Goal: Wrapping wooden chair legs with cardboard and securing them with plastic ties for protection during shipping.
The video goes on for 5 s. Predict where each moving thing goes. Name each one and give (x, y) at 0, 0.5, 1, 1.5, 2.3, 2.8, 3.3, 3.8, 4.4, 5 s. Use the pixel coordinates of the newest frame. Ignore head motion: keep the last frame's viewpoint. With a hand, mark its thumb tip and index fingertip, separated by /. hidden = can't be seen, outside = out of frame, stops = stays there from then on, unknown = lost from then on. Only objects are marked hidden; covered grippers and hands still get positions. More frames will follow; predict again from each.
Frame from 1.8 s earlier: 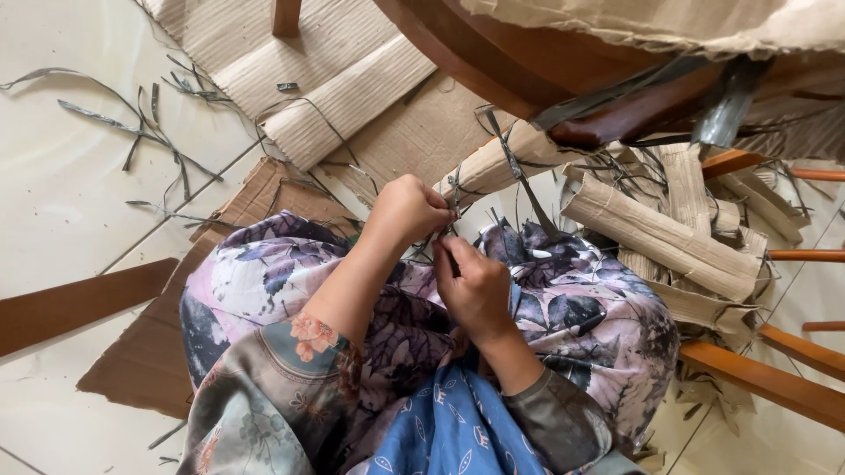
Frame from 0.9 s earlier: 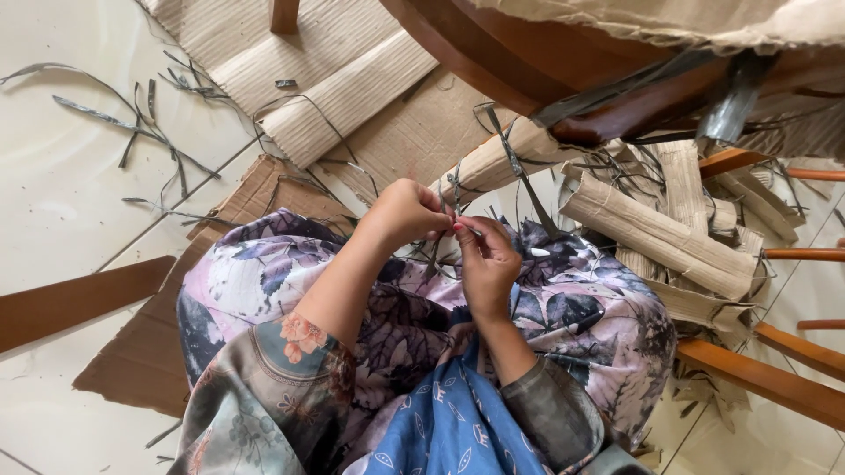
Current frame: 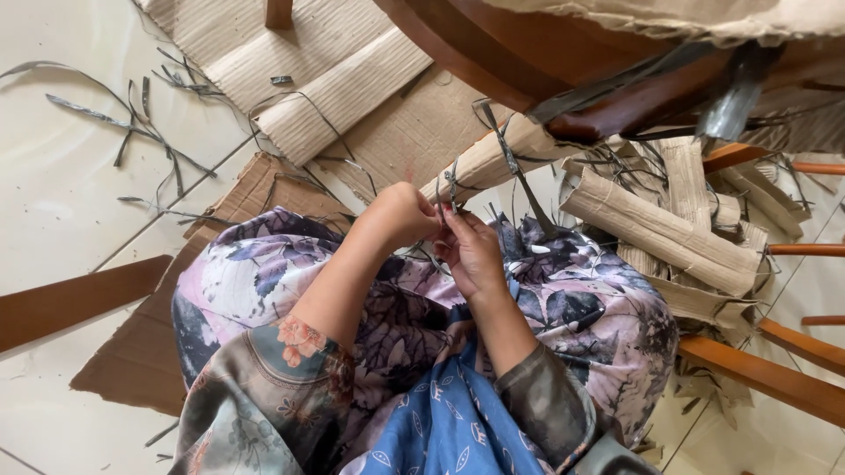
left hand: (445, 223)/(440, 226) (427, 178)/(431, 202) (437, 165)/(441, 183) (444, 199)/(438, 204) (460, 209)/(451, 207) (454, 211)/(448, 205) (460, 216)/(452, 210) (457, 212)/(454, 213) (452, 209)/(447, 209) (454, 217)/(445, 217)
right hand: (446, 210)/(445, 216) (438, 221)/(438, 244) (468, 198)/(470, 213) (471, 196)/(474, 203) (457, 217)/(459, 219) (449, 223)/(453, 223) (433, 231)/(436, 232) (434, 230)/(436, 228) (461, 215)/(452, 219) (452, 212)/(458, 211)

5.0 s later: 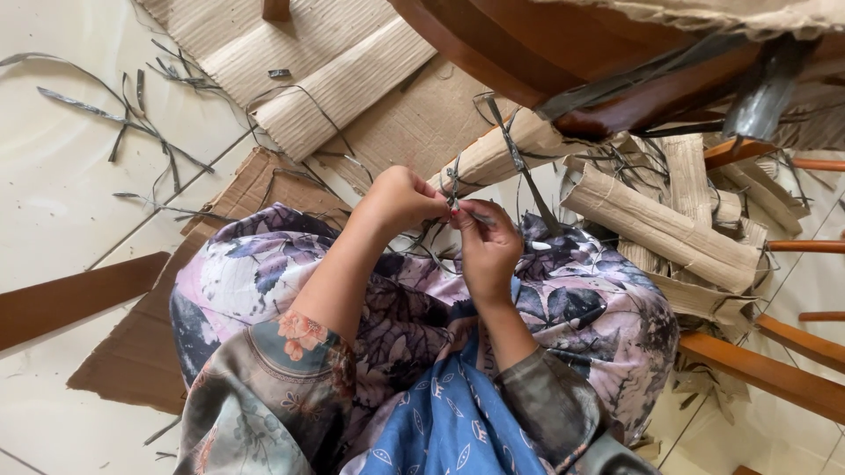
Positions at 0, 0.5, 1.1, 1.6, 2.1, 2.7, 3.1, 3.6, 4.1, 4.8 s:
wooden chair wrapped in cardboard: (639, 54) (639, 54) (639, 54) (639, 54) (639, 54) (639, 54) (639, 54) (639, 54) (622, 17) (551, 18)
short grey plastic tie: (453, 198) (451, 196) (451, 188) (452, 188) (450, 194) (449, 197) (447, 195) (472, 170) stops
left hand: (454, 213)/(445, 212) (448, 213)/(441, 211) (444, 203)/(433, 208) (446, 199)/(438, 201) (449, 210)/(446, 201) (444, 206)/(440, 202) (435, 187)/(435, 189) (440, 195)/(436, 166) (424, 56)/outside (426, 80)/(393, 25)
right hand: (453, 208)/(458, 207) (444, 200)/(453, 198) (445, 212)/(443, 201) (444, 213)/(444, 202) (456, 207)/(452, 210) (444, 207)/(443, 211) (468, 203)/(470, 204) (405, 209)/(431, 179) (412, 199)/(419, 198) (409, 207)/(410, 221)

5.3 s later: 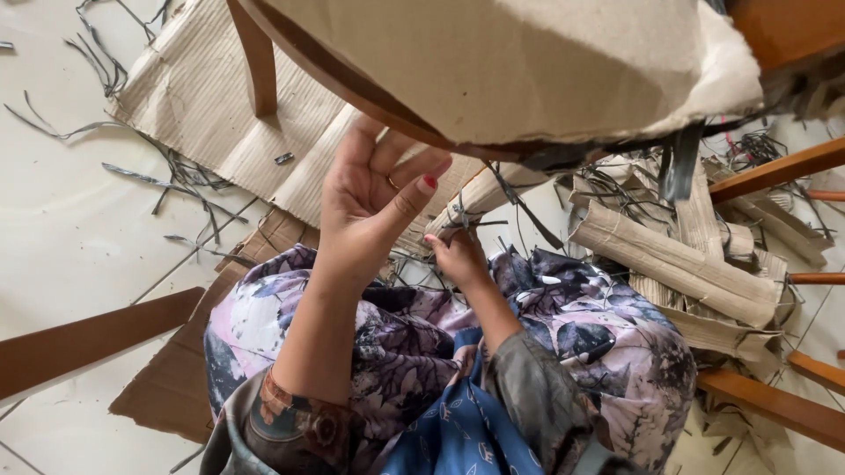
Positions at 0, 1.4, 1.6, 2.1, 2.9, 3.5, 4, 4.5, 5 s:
wooden chair wrapped in cardboard: (528, 73) (561, 91) stops
thin dark plastic tie: hidden (445, 276) (468, 264) (457, 262) (513, 209) (484, 215) (481, 215) (481, 216) (456, 220)
left hand: (429, 181)/(402, 106) (417, 214)/(419, 196) (424, 238)/(434, 212) (451, 252)/(445, 246) (440, 222)/(452, 175) (437, 216)/(447, 186) (441, 215)/(447, 196) (422, 205)/(441, 156) (426, 212)/(427, 217)
right hand: (425, 237)/(425, 243) (455, 286)/(450, 287) (481, 278)/(465, 276) (474, 275)/(464, 268) (536, 213)/(535, 211) (486, 209)/(480, 214) (500, 201)/(492, 204) (488, 193)/(476, 191) (487, 204)/(479, 206)

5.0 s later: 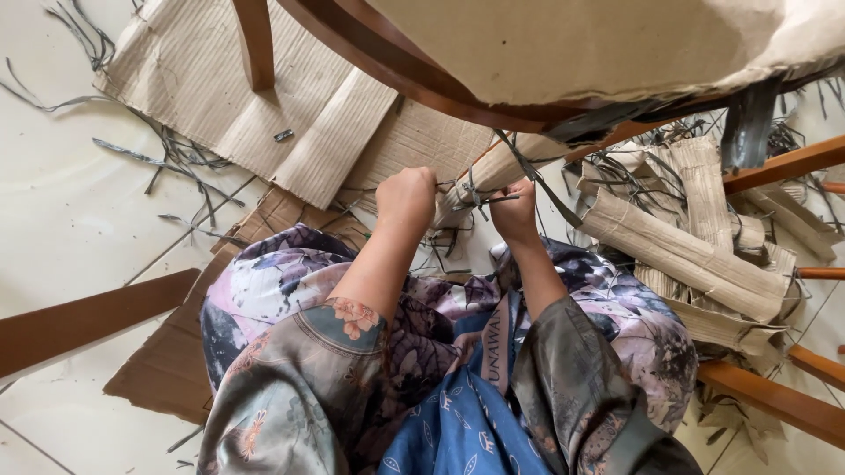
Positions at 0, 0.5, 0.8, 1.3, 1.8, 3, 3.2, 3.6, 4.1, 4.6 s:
thin dark plastic tie: (459, 201) (466, 213) (470, 220) (468, 228) (465, 229) (445, 228) (439, 219) (447, 226) (444, 233) (451, 227)
left hand: (429, 192)/(430, 197) (439, 230)/(434, 226) (467, 246)/(460, 236) (465, 230)/(482, 238) (464, 232)/(470, 233) (437, 234)/(430, 215) (440, 242)/(438, 211) (449, 233)/(450, 229) (416, 225)/(423, 221) (396, 214)/(408, 211)
right hand: (492, 185)/(483, 187) (480, 209)/(476, 204) (476, 229)/(469, 220) (472, 241)/(472, 239) (476, 231)/(479, 227) (460, 237)/(451, 232) (460, 236)/(452, 229) (460, 245)/(453, 239) (454, 241)/(453, 228) (459, 229)/(463, 223)

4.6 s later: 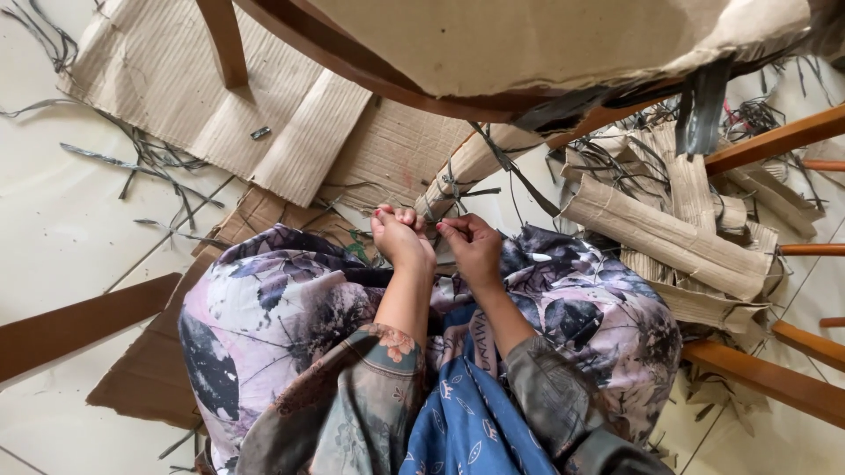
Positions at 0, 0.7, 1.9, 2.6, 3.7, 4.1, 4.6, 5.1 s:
left hand: (376, 211)/(388, 208) (440, 221)/(433, 232) (433, 191)/(436, 202) (429, 192)/(429, 208) (438, 215)/(432, 207) (431, 215)/(431, 209) (424, 222)/(436, 212) (431, 213)/(433, 213)

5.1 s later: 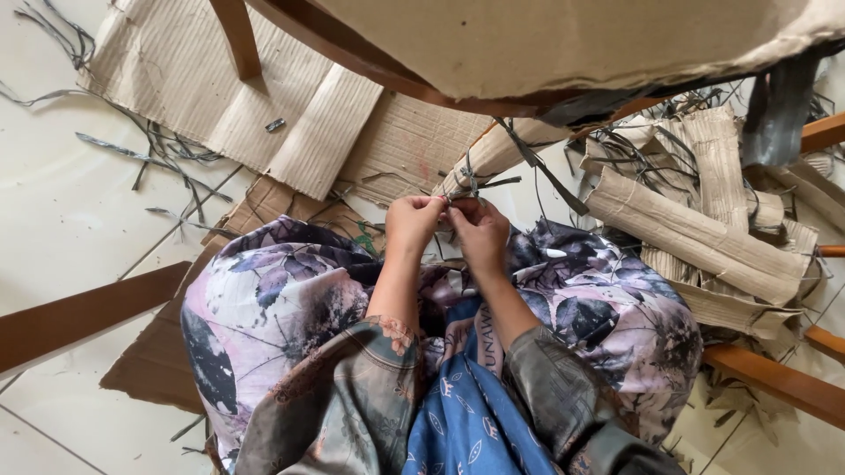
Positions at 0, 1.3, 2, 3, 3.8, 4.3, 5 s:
left hand: (441, 204)/(443, 204) (441, 209)/(445, 201) (436, 185)/(437, 181) (408, 211)/(410, 208) (414, 193)/(418, 184) (444, 168)/(447, 138) (507, 173)/(496, 107)
right hand: (444, 208)/(447, 202) (452, 204)/(465, 196) (471, 202)/(489, 188) (461, 231)/(469, 229) (463, 232)/(463, 229) (579, 186)/(555, 193) (528, 138)/(537, 113)

